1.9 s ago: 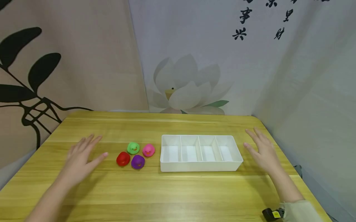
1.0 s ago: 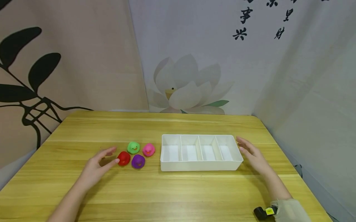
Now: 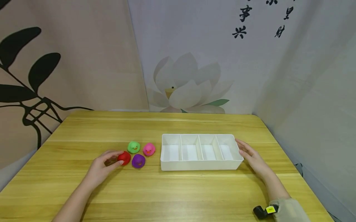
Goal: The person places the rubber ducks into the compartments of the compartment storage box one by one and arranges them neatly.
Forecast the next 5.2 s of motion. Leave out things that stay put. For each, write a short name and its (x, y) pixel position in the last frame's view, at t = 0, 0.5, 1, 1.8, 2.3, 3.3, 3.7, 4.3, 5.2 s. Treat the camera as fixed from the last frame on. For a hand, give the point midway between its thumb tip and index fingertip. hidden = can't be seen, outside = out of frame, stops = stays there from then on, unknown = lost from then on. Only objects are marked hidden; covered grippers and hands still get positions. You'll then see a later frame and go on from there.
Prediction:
red rubber duck: (124, 158) (124, 158) (122, 154) (136, 148) (160, 148) (200, 143) (213, 143) (223, 139) (227, 143)
left hand: (121, 157) (121, 156) (120, 152) (134, 145) (157, 146) (198, 141) (211, 140) (222, 137) (226, 140)

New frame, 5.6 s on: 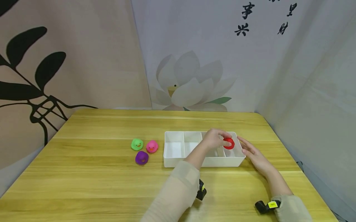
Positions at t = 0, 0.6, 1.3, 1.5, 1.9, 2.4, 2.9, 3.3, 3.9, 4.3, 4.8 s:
red rubber duck: (229, 143) (229, 146) (228, 149) stops
left hand: (228, 141) (228, 143) (228, 148) (227, 148) (227, 148) (229, 147) (228, 148) (228, 148) (228, 147) (228, 145) (223, 143)

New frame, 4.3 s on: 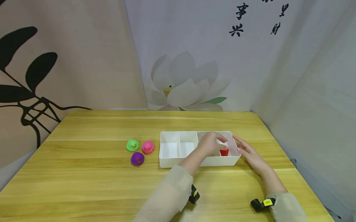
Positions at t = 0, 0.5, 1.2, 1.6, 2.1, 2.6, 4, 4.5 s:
purple rubber duck: (137, 159) (137, 159) (137, 159) (137, 159) (137, 159) (137, 159) (145, 157) (161, 152)
left hand: (223, 145) (219, 143) (195, 146) (172, 148) (146, 150) (134, 154) (142, 155) (159, 150)

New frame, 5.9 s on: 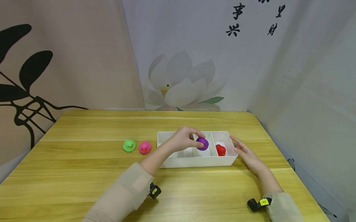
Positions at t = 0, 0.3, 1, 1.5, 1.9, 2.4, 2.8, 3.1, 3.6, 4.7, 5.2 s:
left hand: (200, 142) (204, 142) (203, 146) (202, 147) (202, 148) (202, 142) (198, 139) (190, 139) (166, 140) (126, 139) (126, 142)

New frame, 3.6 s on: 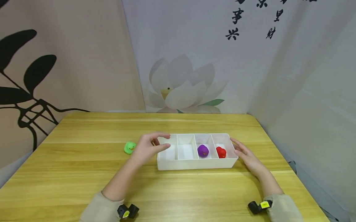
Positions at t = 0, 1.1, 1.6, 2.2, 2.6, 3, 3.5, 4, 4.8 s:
green rubber duck: (130, 147) (130, 147) (131, 148) (131, 148) (131, 144) (134, 141) (148, 140) (163, 141) (182, 143)
left hand: (167, 141) (127, 141) (127, 144) (128, 144) (128, 141) (131, 138) (145, 138) (160, 139) (180, 141)

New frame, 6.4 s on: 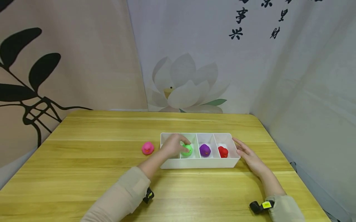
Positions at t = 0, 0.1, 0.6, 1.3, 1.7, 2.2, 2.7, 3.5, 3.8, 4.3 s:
left hand: (187, 148) (187, 148) (186, 148) (177, 142) (169, 144) (153, 143) (146, 142) (146, 147) stops

